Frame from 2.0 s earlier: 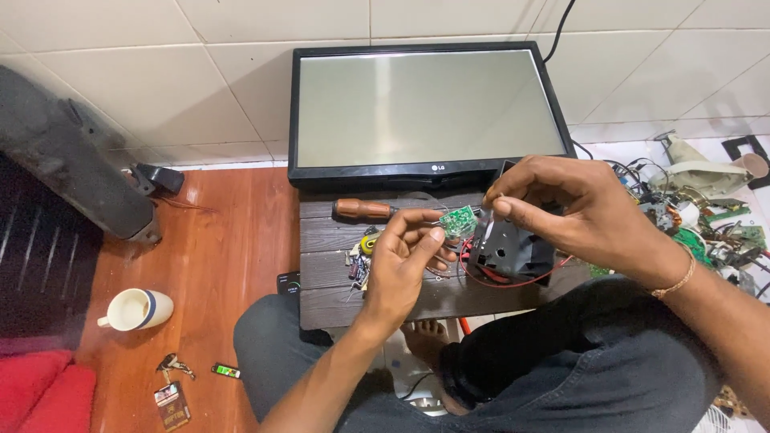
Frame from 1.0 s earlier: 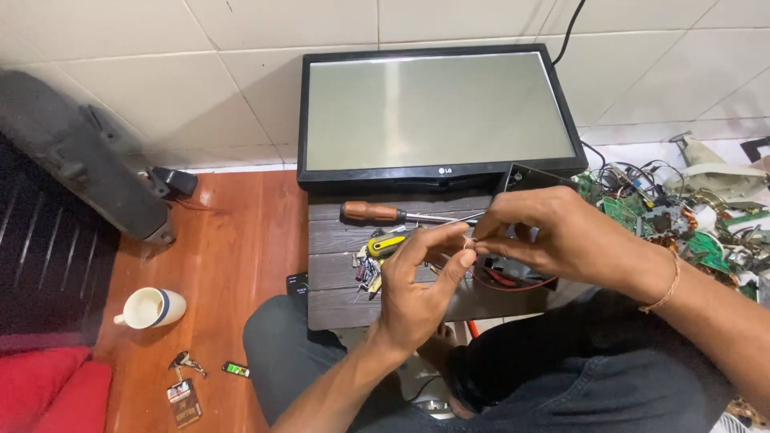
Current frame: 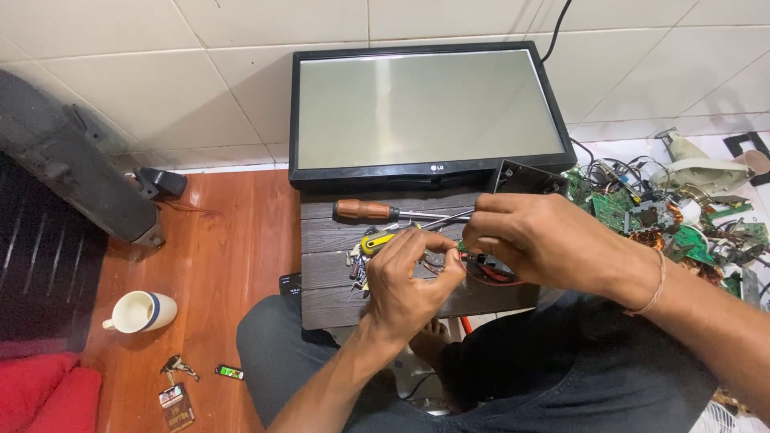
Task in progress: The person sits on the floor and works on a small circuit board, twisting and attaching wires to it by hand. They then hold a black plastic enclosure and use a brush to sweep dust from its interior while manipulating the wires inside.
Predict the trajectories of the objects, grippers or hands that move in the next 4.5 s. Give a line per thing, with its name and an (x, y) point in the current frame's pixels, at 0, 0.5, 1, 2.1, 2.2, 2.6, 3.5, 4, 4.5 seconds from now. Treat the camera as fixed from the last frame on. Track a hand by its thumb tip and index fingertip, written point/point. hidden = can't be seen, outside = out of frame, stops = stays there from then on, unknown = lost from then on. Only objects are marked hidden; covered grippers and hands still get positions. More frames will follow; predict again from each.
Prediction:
small green circuit board with wires: (462, 247) (472, 242) (465, 248) (469, 256) (468, 256) (465, 254) (479, 270) (473, 278) (466, 226)
left hand: (448, 252)/(448, 247) (442, 246)/(436, 236) (447, 247)/(447, 237) (442, 243)/(447, 241) (443, 245)/(446, 243) (444, 244)/(448, 241) (447, 249)/(450, 245) (389, 211)/(391, 210) (396, 217)/(397, 221)
right hand: (489, 250)/(479, 247) (484, 239)/(481, 229) (474, 257)/(471, 242) (470, 241)/(468, 251) (470, 242)/(468, 251) (470, 242)/(469, 244) (473, 248)/(459, 252) (470, 256)/(460, 262) (474, 230)/(472, 228)

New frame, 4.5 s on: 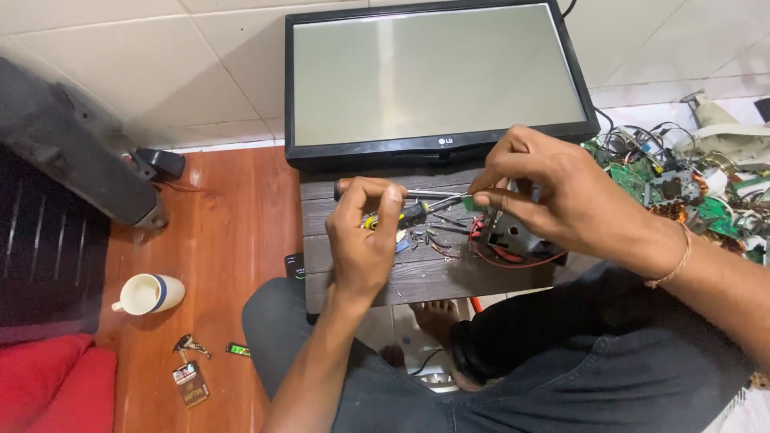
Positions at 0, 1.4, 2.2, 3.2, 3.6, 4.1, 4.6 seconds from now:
small green circuit board with wires: (473, 202) (450, 192) (453, 225) (460, 222) (451, 209) (448, 209) (425, 199)
left hand: (397, 193)/(398, 198) (441, 206)/(455, 195) (475, 241)/(482, 225) (450, 221)/(463, 211) (442, 212)/(450, 195) (438, 211)/(447, 192) (415, 200)/(415, 183)
right hand: (482, 206)/(479, 204) (486, 198)/(478, 188) (475, 243)/(464, 232) (510, 192)/(494, 181) (486, 208)/(493, 184) (472, 228)/(472, 201) (505, 207)/(504, 200)

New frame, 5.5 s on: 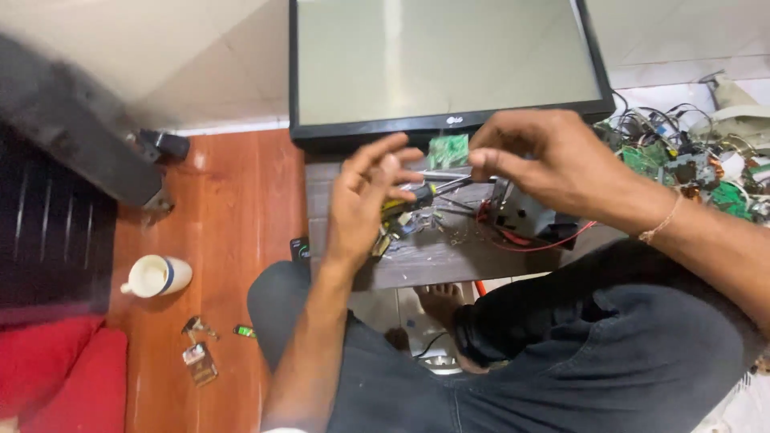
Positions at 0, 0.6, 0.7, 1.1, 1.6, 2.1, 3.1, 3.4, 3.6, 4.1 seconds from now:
small green circuit board with wires: (449, 150) (435, 156) (432, 165) (428, 163) (445, 167) (449, 176) (445, 176) (439, 175) (439, 172) (436, 169)
yellow brush with red-tipped handle: hidden (603, 199) (603, 199) (606, 209) (576, 193) (509, 158) (552, 118) (531, 140) (545, 111) (528, 117)
left hand: (391, 156)/(401, 129) (413, 164)/(428, 152) (412, 164)/(427, 149) (412, 166)/(426, 152) (428, 176)/(437, 159) (433, 186)/(442, 171) (432, 187)/(438, 173) (430, 185)/(436, 170) (427, 184)/(433, 170) (422, 181)/(429, 166)
right hand: (475, 157)/(474, 158) (620, 172)/(625, 136) (604, 208)/(610, 172) (636, 234)/(621, 193) (734, 101)/(747, 107) (481, 205)/(472, 178) (486, 172)/(485, 146) (476, 178)/(470, 153) (481, 154)/(481, 132) (476, 160)/(476, 136)

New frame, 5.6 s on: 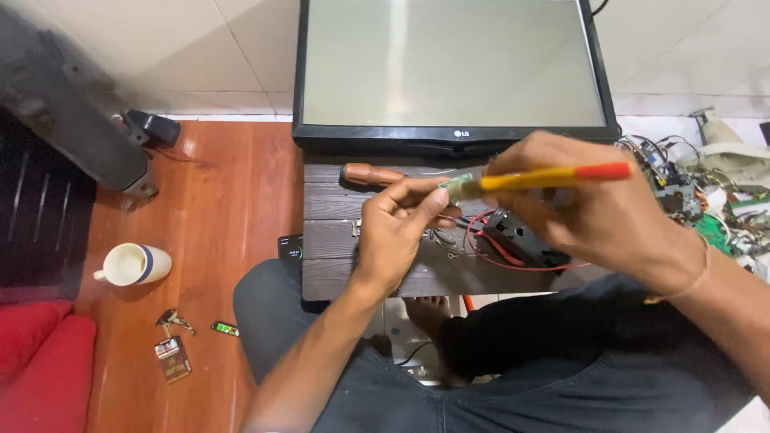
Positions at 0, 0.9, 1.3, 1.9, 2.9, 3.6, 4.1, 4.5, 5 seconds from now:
small green circuit board with wires: (455, 185) (464, 197) (468, 183) (458, 184) (474, 191) (464, 197) (465, 196) (465, 197) (482, 194)
yellow brush with red-tipped handle: (538, 179) (504, 147) (495, 149) (483, 154) (562, 107) (555, 168) (584, 165) (550, 201) (635, 88)
left hand: (442, 198)/(447, 182) (445, 206)/(450, 185) (445, 205)/(433, 170) (453, 205)/(450, 190) (454, 208)/(456, 192) (463, 216)/(456, 204) (460, 214)/(455, 202) (461, 214)/(455, 205) (462, 214)/(463, 196)
right hand: (503, 192)/(504, 171) (487, 194)/(489, 195) (485, 198)/(496, 191) (480, 202)/(492, 198) (538, 135)/(515, 132) (507, 199)/(500, 172) (508, 199)/(502, 172) (506, 204)/(494, 179) (603, 98)/(600, 87)

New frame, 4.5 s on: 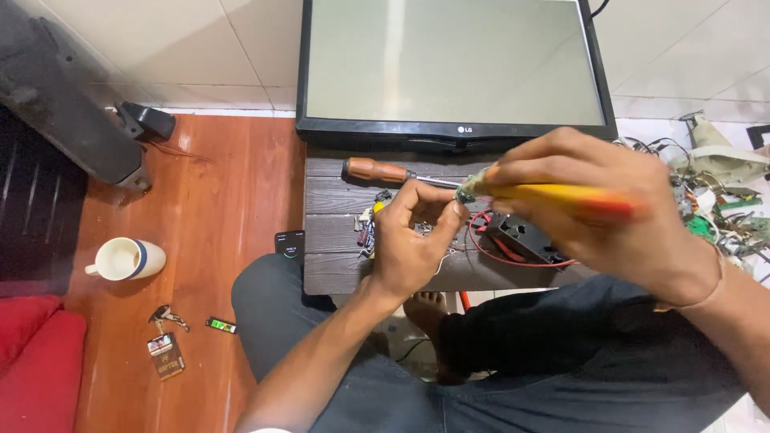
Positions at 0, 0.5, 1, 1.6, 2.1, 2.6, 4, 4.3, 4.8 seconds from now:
small green circuit board with wires: (466, 194) (482, 191) (463, 204) (462, 192) (446, 185) (450, 192) (476, 245) (481, 250) (481, 255)
black plastic enclosure: (535, 223) (535, 223) (535, 223) (535, 223) (535, 223) (535, 223) (572, 206) (575, 204) (582, 204)
yellow brush with red-tipped handle: (551, 196) (635, 84) (525, 147) (512, 161) (590, 114) (578, 189) (557, 186) (588, 168) (590, 169)
left hand: (461, 211)/(455, 201) (462, 210)/(464, 192) (448, 212)/(462, 184) (445, 198)/(453, 174) (429, 186)/(438, 165) (435, 189)/(444, 170) (505, 246)/(501, 211) (509, 251)/(506, 216) (506, 252)/(505, 220)
right hand: (508, 200)/(495, 174) (603, 94)/(601, 84) (495, 204)/(487, 172) (495, 189)/(490, 161) (529, 170)/(532, 134) (553, 219)/(547, 197) (551, 195)/(534, 173) (581, 179)/(559, 162) (587, 190)/(571, 164)

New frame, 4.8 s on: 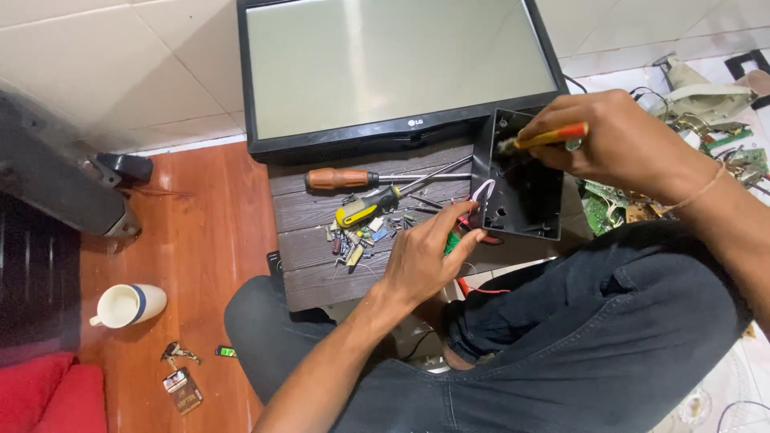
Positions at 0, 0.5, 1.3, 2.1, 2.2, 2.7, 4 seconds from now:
yellow brush with red-tipped handle: (541, 138) (539, 137) (559, 145) (525, 182) (529, 168) (523, 190) (517, 160)
left hand: (476, 235)/(470, 203) (484, 240)/(469, 197) (497, 255)/(498, 214) (494, 250)/(494, 228) (492, 250)/(492, 228) (483, 250)/(484, 233) (481, 255)/(484, 235)
right hand: (543, 159)/(523, 137) (548, 156)/(529, 140) (543, 170)/(553, 163) (537, 205)/(550, 207) (537, 194)/(531, 186) (535, 210)/(526, 209) (525, 190)/(529, 175)

